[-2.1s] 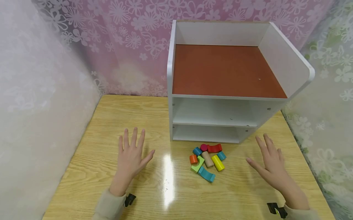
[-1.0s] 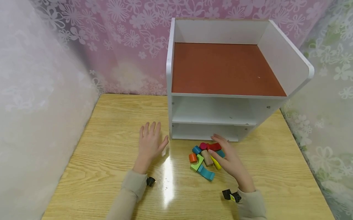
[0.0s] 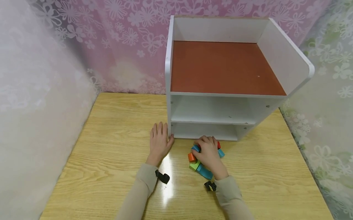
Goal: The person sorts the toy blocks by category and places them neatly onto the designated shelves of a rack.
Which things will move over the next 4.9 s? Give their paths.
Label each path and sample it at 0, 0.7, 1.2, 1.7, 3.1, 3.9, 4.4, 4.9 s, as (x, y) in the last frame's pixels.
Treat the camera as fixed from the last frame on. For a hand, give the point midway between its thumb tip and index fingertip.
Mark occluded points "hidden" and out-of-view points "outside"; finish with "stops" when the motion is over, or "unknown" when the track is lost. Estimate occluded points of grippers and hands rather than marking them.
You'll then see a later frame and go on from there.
dark blue cylinder block: (196, 149) (196, 147) (197, 144) (197, 141) (200, 126) (204, 101) (197, 81) (191, 78)
right hand: (197, 146) (196, 146) (197, 142) (197, 141) (202, 126) (206, 100) (198, 80) (192, 77)

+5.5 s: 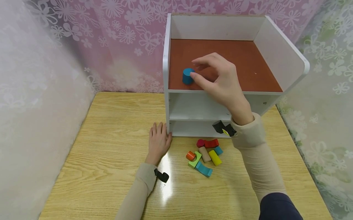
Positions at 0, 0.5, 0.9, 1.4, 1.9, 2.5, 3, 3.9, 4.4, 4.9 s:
right hand: (196, 71) (208, 81) (216, 102) (219, 124) (227, 136) (227, 142) (224, 144) (221, 148) stops

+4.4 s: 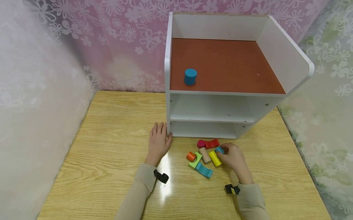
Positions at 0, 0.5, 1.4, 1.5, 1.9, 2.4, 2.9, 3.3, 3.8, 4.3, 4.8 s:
light blue cylinder block: (220, 150) (221, 150) (220, 143) (221, 142) (224, 134) (231, 117) (237, 94) (229, 75) (217, 72) (218, 74) (217, 75)
right hand: (222, 149) (223, 148) (224, 143) (224, 142) (227, 134) (235, 118) (240, 95) (233, 76) (222, 71) (222, 73) (221, 74)

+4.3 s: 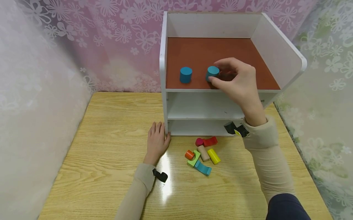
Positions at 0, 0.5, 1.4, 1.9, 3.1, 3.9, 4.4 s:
right hand: (216, 73) (215, 74) (233, 81) (229, 109) (204, 139) (202, 141) (201, 141)

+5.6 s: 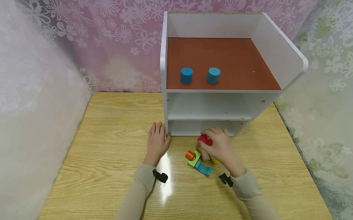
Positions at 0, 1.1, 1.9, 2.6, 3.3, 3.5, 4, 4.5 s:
magenta cylinder block: (203, 139) (220, 133) (239, 100) (241, 75) stops
right hand: (204, 138) (221, 134) (242, 99) (243, 74) (243, 73) (245, 70) (247, 77) (239, 103)

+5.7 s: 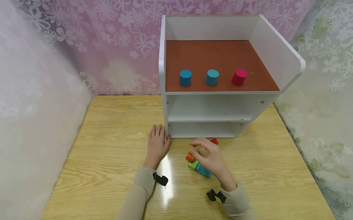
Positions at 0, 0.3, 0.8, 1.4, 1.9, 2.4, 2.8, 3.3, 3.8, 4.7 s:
orange cylinder block: (190, 158) (190, 158) (190, 158) (190, 157) (190, 156) (190, 155) (191, 152) (193, 149) (201, 144) (224, 129)
right hand: (194, 149) (193, 149) (191, 151) (191, 154) (191, 154) (192, 152) (192, 152) (195, 150) (202, 144) (225, 130)

